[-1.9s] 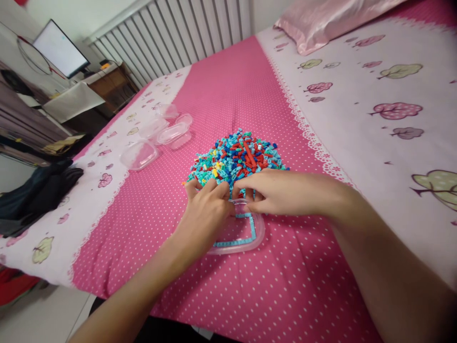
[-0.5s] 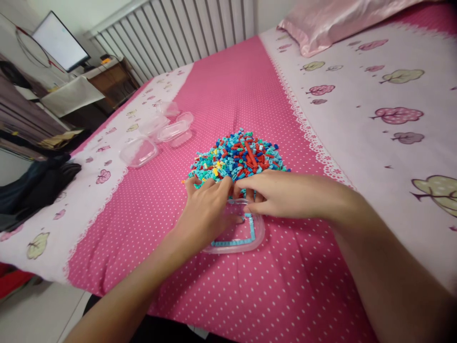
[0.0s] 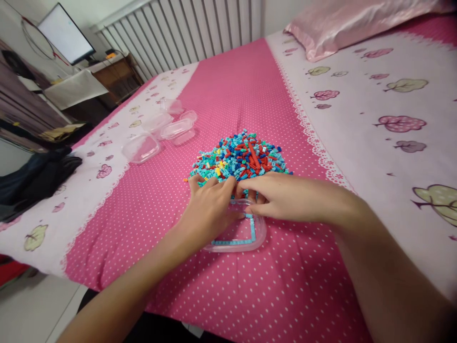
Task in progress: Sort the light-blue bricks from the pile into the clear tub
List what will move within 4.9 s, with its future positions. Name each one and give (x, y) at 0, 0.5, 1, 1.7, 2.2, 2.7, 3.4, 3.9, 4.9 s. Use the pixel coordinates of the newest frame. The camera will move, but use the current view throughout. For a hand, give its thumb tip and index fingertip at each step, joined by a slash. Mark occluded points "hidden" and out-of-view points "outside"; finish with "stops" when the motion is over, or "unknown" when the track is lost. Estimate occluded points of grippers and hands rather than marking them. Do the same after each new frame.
left hand: (236, 209)/(233, 198) (236, 204)/(233, 198) (239, 210)/(234, 200) (241, 210)/(239, 203) (241, 205)/(237, 192) (231, 206)/(230, 194) (239, 212)/(235, 219) (238, 209)/(233, 220) (237, 212)/(229, 225)
right hand: (250, 208)/(245, 209) (248, 208)/(246, 209) (250, 208)/(245, 209) (248, 207)/(239, 208) (251, 206)/(243, 207) (247, 205)/(247, 209) (252, 203)/(254, 209) (254, 208)/(245, 211) (252, 211)/(247, 215)

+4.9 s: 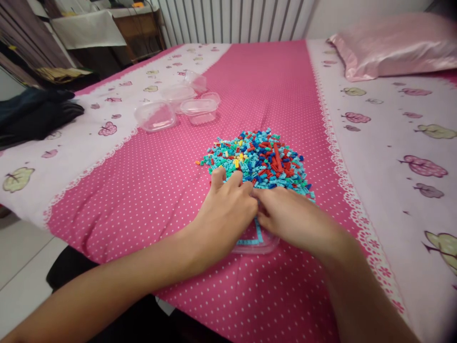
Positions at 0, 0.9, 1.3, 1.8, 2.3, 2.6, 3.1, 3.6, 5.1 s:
left hand: (247, 207)/(238, 218) (250, 208)/(240, 219) (254, 208)/(242, 218) (254, 206)/(243, 218) (258, 251)/(242, 228) (271, 292)/(248, 229) (269, 286)/(247, 231) (264, 277)/(245, 230) (263, 279)/(249, 233)

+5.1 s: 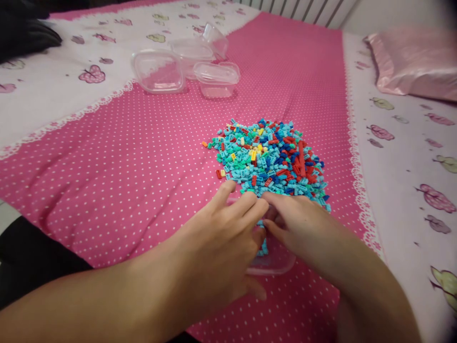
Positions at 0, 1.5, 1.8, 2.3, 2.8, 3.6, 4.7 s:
clear plastic tub with light-blue bricks: (252, 236) (250, 235) (249, 236) (246, 234) (243, 245) (234, 227) (234, 227)
left hand: (264, 293)/(255, 239) (262, 290)/(259, 231) (261, 290)/(260, 230) (215, 240)/(227, 199) (223, 179)/(217, 169) (264, 179)/(256, 176) (256, 165)/(254, 159)
right hand: (269, 220)/(268, 222) (269, 216)/(267, 223) (272, 218)/(267, 223) (264, 225)/(263, 222) (261, 231)/(271, 236) (261, 172)/(263, 170) (240, 211)/(239, 215)

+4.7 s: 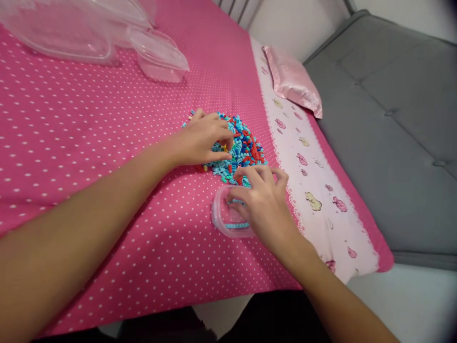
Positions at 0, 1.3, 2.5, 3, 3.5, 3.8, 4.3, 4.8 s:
left hand: (231, 158)/(226, 153) (235, 163)/(227, 160) (216, 136)/(213, 138) (217, 135)/(214, 137) (221, 140)/(217, 140) stops
right hand: (228, 197)/(228, 201) (229, 198)/(225, 199) (220, 163)/(211, 163) (235, 161)/(225, 162) (229, 192)/(230, 199) (225, 190)/(226, 196) (227, 187)/(226, 196) (222, 191)/(220, 200)

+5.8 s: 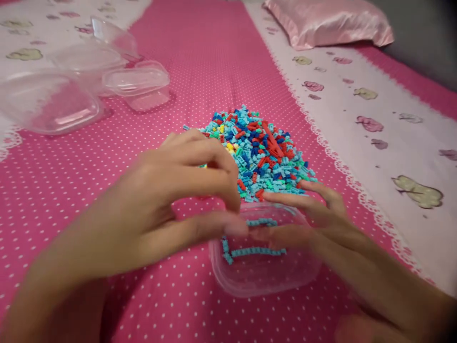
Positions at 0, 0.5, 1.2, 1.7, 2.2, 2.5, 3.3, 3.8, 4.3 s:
clear plastic tub with light-blue bricks: (264, 248) (264, 248) (258, 244) (257, 244) (261, 243) (261, 241) (258, 239) stops
left hand: (249, 217)/(234, 219) (245, 316)/(275, 250) (245, 252)/(262, 251) (261, 267)/(270, 259) (242, 313)/(223, 244) (193, 188)/(191, 180) (210, 190)/(205, 190) (202, 185)/(209, 191) (204, 181)/(198, 179)
right hand: (329, 333)/(254, 230) (287, 322)/(272, 234) (269, 279)/(261, 238) (271, 276)/(258, 241) (286, 286)/(280, 227) (289, 278)/(284, 209) (277, 270)/(282, 199) stops

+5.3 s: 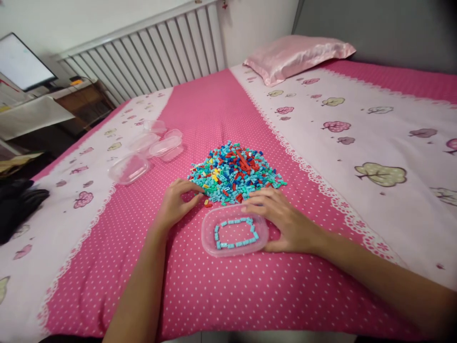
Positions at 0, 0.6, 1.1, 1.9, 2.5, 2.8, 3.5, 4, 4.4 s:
left hand: (206, 196)/(205, 185) (225, 229)/(219, 232) (222, 228)/(216, 234) (232, 227)/(219, 236) (230, 233)/(220, 239) (222, 227)/(223, 230) (223, 226)/(224, 230) (223, 229)/(222, 236) (224, 229)/(220, 239)
right hand: (253, 248)/(241, 214) (263, 270)/(245, 220) (262, 271)/(243, 220) (261, 269)/(240, 219) (261, 268)/(241, 216) stops

